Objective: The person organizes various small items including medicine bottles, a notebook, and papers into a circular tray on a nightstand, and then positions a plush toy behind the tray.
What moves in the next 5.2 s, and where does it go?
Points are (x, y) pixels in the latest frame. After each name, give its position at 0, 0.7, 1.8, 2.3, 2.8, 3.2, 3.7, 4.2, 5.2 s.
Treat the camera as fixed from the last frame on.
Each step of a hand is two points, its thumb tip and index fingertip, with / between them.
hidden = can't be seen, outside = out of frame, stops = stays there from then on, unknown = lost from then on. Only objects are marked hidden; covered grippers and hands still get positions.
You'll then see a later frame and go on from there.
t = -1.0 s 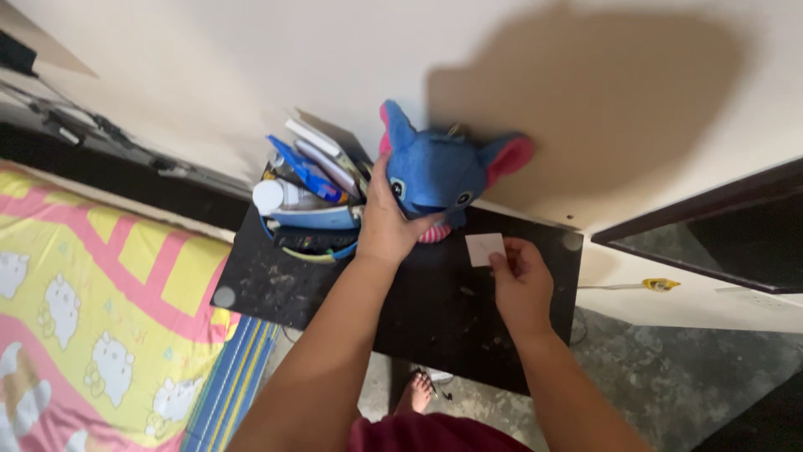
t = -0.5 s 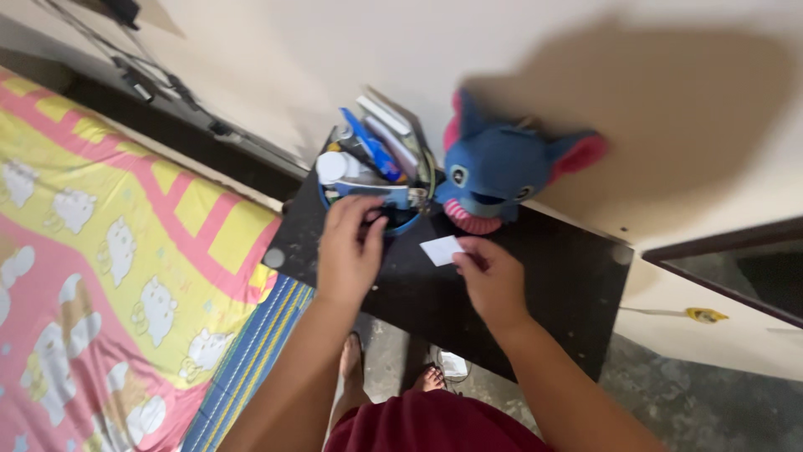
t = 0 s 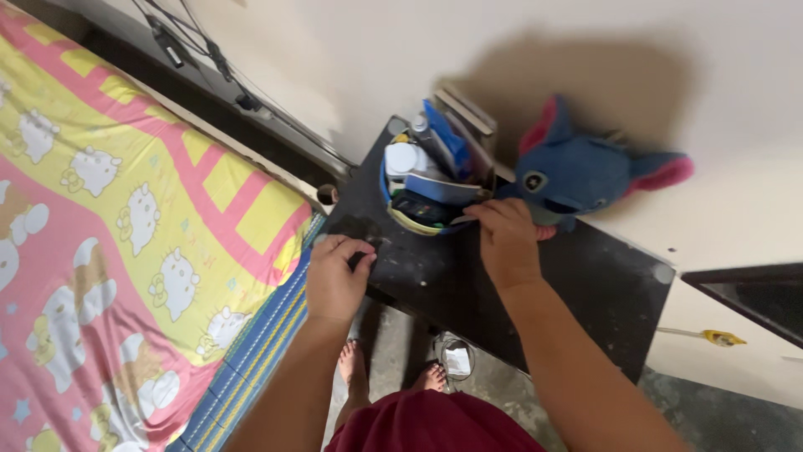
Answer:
small black clip: hidden (387, 274) (366, 285) (399, 246) (455, 219) hidden hidden hidden hidden
left hand: (371, 257)/(367, 250) (362, 276)/(366, 262) (361, 275)/(371, 273) (389, 251)/(393, 244) (441, 226)/(447, 222) (422, 231)/(436, 222) (459, 341)/(469, 331) (475, 444)/(483, 433) (445, 405)/(449, 396)
right hand: (483, 221)/(468, 209) (414, 287)/(414, 270) (373, 300)/(368, 288) (431, 253)/(439, 243) (467, 222)/(470, 214) (507, 274)/(515, 266) (526, 340)/(533, 327) (532, 428)/(534, 413) (470, 375)/(475, 366)

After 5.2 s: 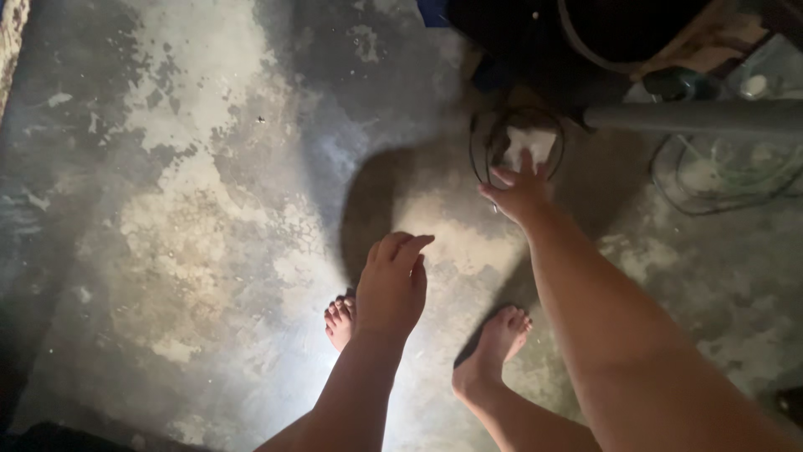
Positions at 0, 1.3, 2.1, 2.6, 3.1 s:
coiled black cable: (516, 144) (431, 289) hidden hidden hidden
creased white paper piece: (529, 147) (483, 406) hidden hidden hidden
left hand: (419, 261)/(430, 240) (428, 282)/(420, 256) unknown
right hand: (484, 197)/(495, 182) (453, 354)/(430, 328) unknown

